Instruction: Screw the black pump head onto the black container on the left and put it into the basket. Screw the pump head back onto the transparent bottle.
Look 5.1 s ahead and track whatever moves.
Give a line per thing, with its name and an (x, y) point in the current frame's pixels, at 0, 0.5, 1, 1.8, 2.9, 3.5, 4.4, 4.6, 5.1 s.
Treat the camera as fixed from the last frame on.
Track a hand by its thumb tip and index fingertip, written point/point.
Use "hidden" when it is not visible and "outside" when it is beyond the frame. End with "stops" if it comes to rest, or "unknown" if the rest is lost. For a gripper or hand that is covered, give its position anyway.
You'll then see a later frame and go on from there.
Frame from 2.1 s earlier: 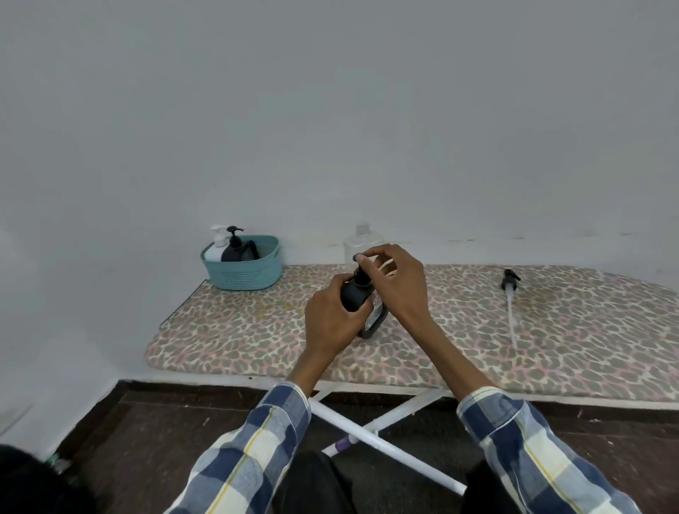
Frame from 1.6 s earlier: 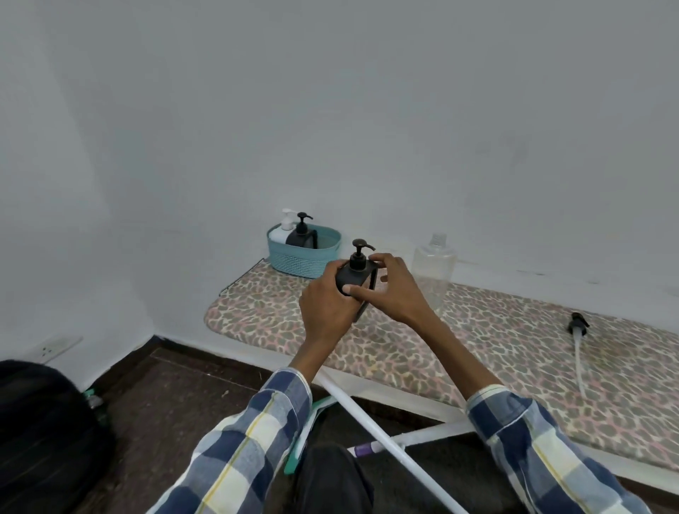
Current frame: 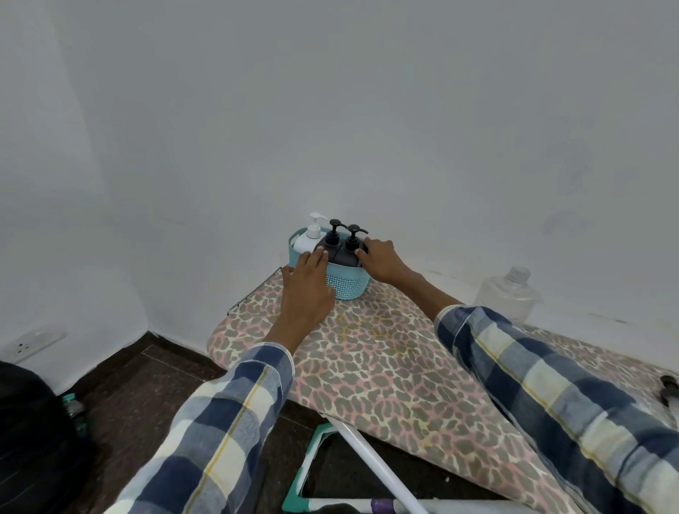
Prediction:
transparent bottle: (505, 301) (505, 301) (505, 301) (520, 329) (523, 332) (529, 332) (511, 334) (496, 332) (499, 330)
black pump head with tube: (669, 391) (669, 391) (669, 391) (670, 396) (674, 311) outside (543, 273) (518, 265) (520, 266)
left hand: (326, 288)/(321, 254) (339, 293)/(332, 251) (474, 295)/(450, 248) (573, 301)/(544, 282) (578, 315)/(552, 290) (587, 318)/(563, 289) (558, 306)/(535, 283) (536, 298)/(514, 276) (536, 297)/(518, 275)
right hand: (359, 249)/(365, 257) (385, 270)/(374, 271) (491, 274)/(481, 231) (677, 385)/outside outside outside (551, 289)/(562, 283) (537, 280)/(536, 270) (521, 280)/(543, 277)

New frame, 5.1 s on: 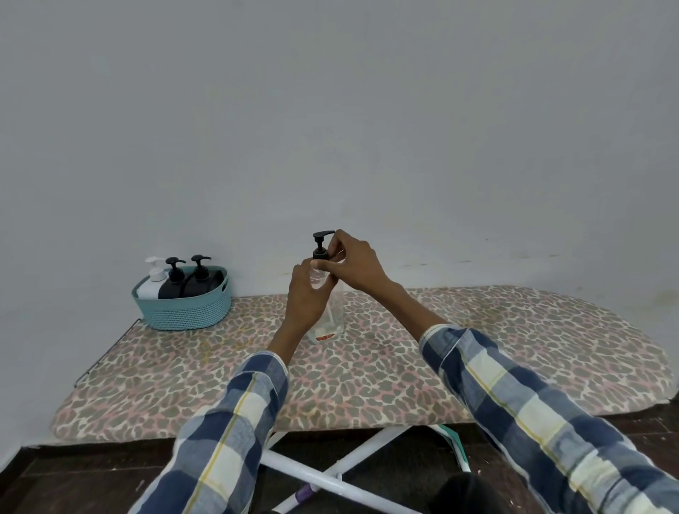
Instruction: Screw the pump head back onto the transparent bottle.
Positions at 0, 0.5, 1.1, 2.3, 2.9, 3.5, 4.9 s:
right hand: (312, 262)/(330, 255) (311, 260)/(325, 252) (315, 256)/(314, 250) (308, 262)/(319, 250) (319, 259)/(318, 254) (318, 263)/(322, 252) (321, 263)/(331, 249)

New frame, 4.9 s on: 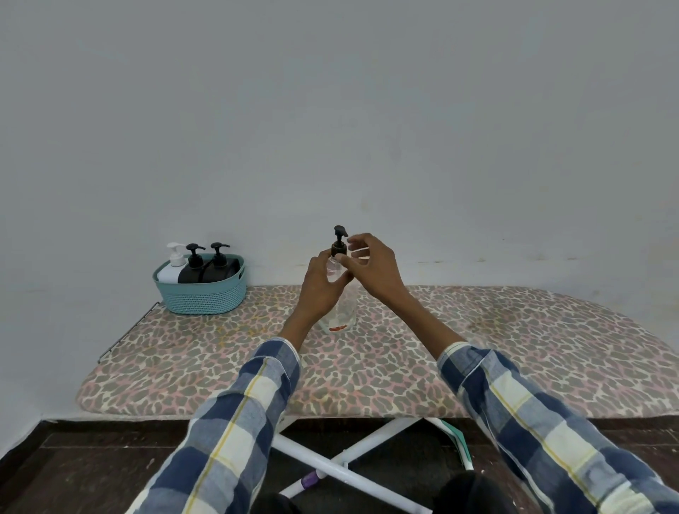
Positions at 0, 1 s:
transparent bottle: (339, 297) (399, 274)
black pump head with tube: (339, 245) (401, 232)
left hand: (353, 269)/(339, 248) (392, 286)/(385, 263)
right hand: (338, 254)/(348, 241) (408, 288)/(418, 259)

